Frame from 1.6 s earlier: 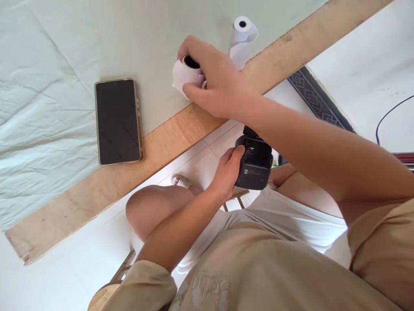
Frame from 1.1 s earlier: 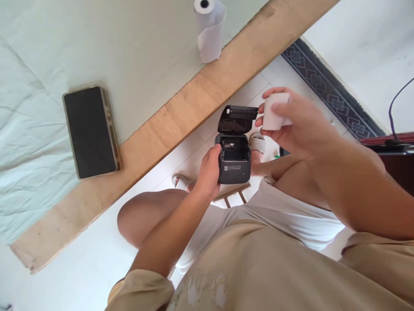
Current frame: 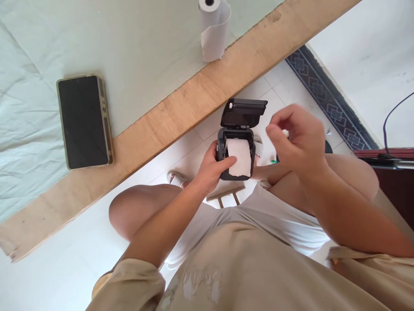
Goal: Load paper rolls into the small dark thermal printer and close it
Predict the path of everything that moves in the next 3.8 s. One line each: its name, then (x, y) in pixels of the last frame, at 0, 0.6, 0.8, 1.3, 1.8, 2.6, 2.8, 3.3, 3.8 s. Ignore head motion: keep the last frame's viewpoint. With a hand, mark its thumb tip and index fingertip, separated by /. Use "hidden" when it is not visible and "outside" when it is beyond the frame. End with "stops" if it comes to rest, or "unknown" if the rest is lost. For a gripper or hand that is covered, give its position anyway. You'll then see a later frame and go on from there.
small dark thermal printer: (235, 153) (235, 155) (234, 155) (235, 153) (236, 158) (239, 161) (239, 164) (240, 165) (239, 160)
thin paper roll with wide black core: (238, 154) (236, 172) (237, 170) (238, 161) (240, 160) (211, 91) (168, 58) (164, 69) (164, 69)
thick paper roll with narrow core: (213, 26) (213, 26) (213, 26) (213, 26) (213, 26) (213, 26) (213, 26) (213, 26) (264, 12)
left hand: (239, 157)/(228, 145) (238, 152)/(229, 143) (225, 139)/(228, 143) (224, 136)/(228, 146) (240, 144)/(233, 148) (236, 143)/(232, 153) (238, 144)/(233, 153) (237, 146)/(236, 155) (236, 142)/(238, 148)
right hand: (258, 130)/(262, 131) (234, 154)/(232, 132) (236, 149)/(233, 130) (254, 142)/(247, 135) (245, 153)/(239, 153) (208, 107)/(196, 89) (175, 74)/(157, 51) (190, 30)/outside outside

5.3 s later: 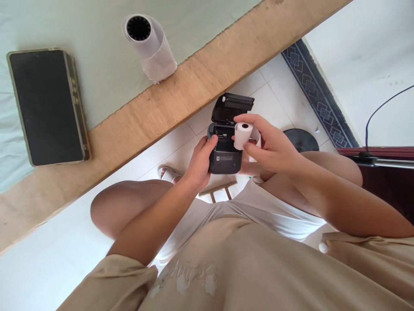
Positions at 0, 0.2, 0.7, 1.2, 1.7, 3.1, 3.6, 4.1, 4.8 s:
small dark thermal printer: (226, 149) (225, 151) (224, 149) (235, 153) (228, 151) (225, 156) (228, 160) (227, 160) (223, 158)
thin paper roll with wide black core: (149, 47) (149, 47) (149, 47) (149, 47) (149, 47) (149, 47) (149, 47) (149, 47) (240, 118)
thick paper roll with narrow core: (244, 136) (238, 139) (227, 154) (235, 170) (228, 167) (232, 155) (267, 112) (215, 20) (215, 20)
left hand: (219, 130)/(220, 139) (222, 132)/(221, 141) (229, 149)/(219, 143) (241, 162)/(227, 144) (223, 136)/(225, 140) (227, 142)/(222, 146) (228, 143)/(220, 149) (226, 145)/(221, 149) (220, 143)/(217, 148)
right hand: (240, 145)/(232, 121) (239, 147)/(227, 125) (238, 165)/(230, 161) unknown

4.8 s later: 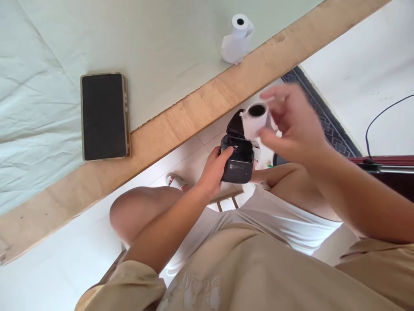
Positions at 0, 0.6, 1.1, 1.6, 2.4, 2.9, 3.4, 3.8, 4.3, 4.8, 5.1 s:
small dark thermal printer: (237, 159) (240, 158) (240, 155) (239, 155) (247, 154) (242, 152) (238, 153) (240, 147) (244, 153) (236, 155) (237, 162)
thin paper roll with wide black core: (256, 121) (247, 147) (250, 142) (245, 146) (248, 156) (243, 166) (238, 167) (238, 161) (245, 154) (268, 143) (232, 112)
left hand: (235, 145)/(231, 151) (237, 141)/(234, 147) (239, 140)/(234, 147) (237, 140)/(233, 146) (248, 159)/(237, 147) (233, 138)/(236, 143) (219, 137)/(227, 143) (222, 134)/(227, 143) (240, 138)/(236, 145) (236, 137)/(228, 149) (234, 138)/(229, 149)
right hand: (255, 132)/(251, 101) (249, 152)/(237, 139) (250, 146)/(242, 139) (248, 145)/(240, 144) (273, 120)/(267, 108) (243, 150)/(239, 132) (238, 153)/(236, 131) (247, 157)/(240, 131) (252, 147)/(248, 150) (275, 145)/(261, 129) (225, 117)/(218, 110)

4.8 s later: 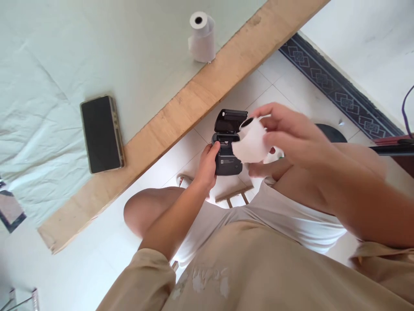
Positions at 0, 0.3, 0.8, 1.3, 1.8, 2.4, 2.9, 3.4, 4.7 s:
small dark thermal printer: (227, 154) (228, 161) (229, 161) (228, 161) (228, 158) (227, 152) (230, 149) (238, 152) (229, 153)
thin paper roll with wide black core: (250, 140) (201, 117) (150, 90) stops
thick paper roll with narrow core: (202, 36) (202, 36) (205, 35) (209, 34) (297, 64) (248, 131) (237, 143) (240, 158) (233, 150)
left hand: (222, 137)/(221, 148) (220, 138)/(220, 148) (220, 143)/(222, 154) (221, 142)/(224, 152) (218, 140)/(222, 150) (220, 139)/(220, 145) (224, 138)/(224, 142) (242, 165)/(231, 145) (223, 138)/(224, 140)
right hand: (256, 142)/(242, 126) (193, 123)/(188, 116) (147, 71)/(132, 34) (212, 47)/(203, 26) (288, 51)/(308, 34) (247, 138)/(241, 118) (242, 144)/(237, 150) (260, 112)/(258, 99) (252, 126)/(256, 126)

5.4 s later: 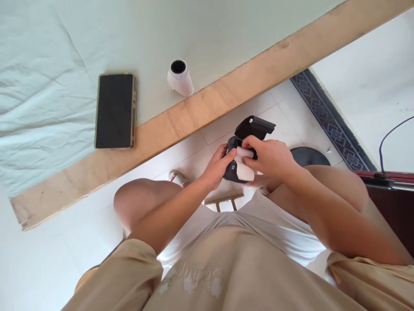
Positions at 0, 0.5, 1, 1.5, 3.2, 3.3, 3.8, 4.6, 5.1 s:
small dark thermal printer: (238, 160) (240, 157) (241, 159) (238, 158) (249, 150) (246, 150) (249, 158) (232, 171) (232, 173)
thin paper roll with wide black core: (180, 78) (180, 78) (180, 78) hidden (248, 166) (244, 167) (249, 182) (231, 189) (232, 191)
thick paper roll with narrow core: (245, 161) (272, 104) (230, 48) stops
left hand: (242, 146)/(236, 147) (236, 140)/(233, 146) (238, 142)/(235, 147) (234, 142)/(232, 147) (252, 155)/(241, 140) (249, 148)/(239, 140) (187, 129)/(185, 127) (148, 114)/(132, 89) (143, 121)/(114, 92)
right hand: (248, 157)/(245, 150) (252, 113)/(259, 103) (229, 52)/(236, 18) unknown

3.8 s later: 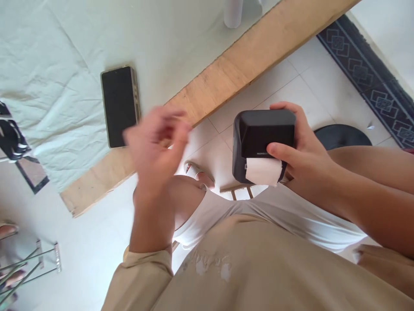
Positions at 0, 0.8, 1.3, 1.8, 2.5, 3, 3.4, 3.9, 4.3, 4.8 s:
small dark thermal printer: (262, 145) (243, 160) (244, 162) (245, 164) (253, 150) (248, 149) (248, 145) (249, 142) (249, 146) (246, 147)
thin paper roll with wide black core: (263, 171) (243, 179) (244, 181) (245, 183) (254, 173) (248, 170) (246, 163) (247, 156) (257, 146) (258, 155)
left hand: (188, 119)/(186, 117) (150, 107)/(130, 82) (144, 115)/(113, 88) (145, 122)/(115, 89) (208, 145)/(200, 165) (228, 121)/(242, 129) (229, 130)/(238, 123) (233, 123)/(238, 123) (248, 127)/(247, 119) (248, 133)/(244, 124)
right hand: (258, 150)/(264, 111) (241, 158)/(238, 135) (241, 159)/(239, 139) (241, 160)/(240, 140) (253, 150)/(251, 122) (251, 140)/(252, 116) (262, 135)/(255, 117) (261, 143)/(261, 118) (266, 133)/(266, 131) (264, 151)/(253, 141)

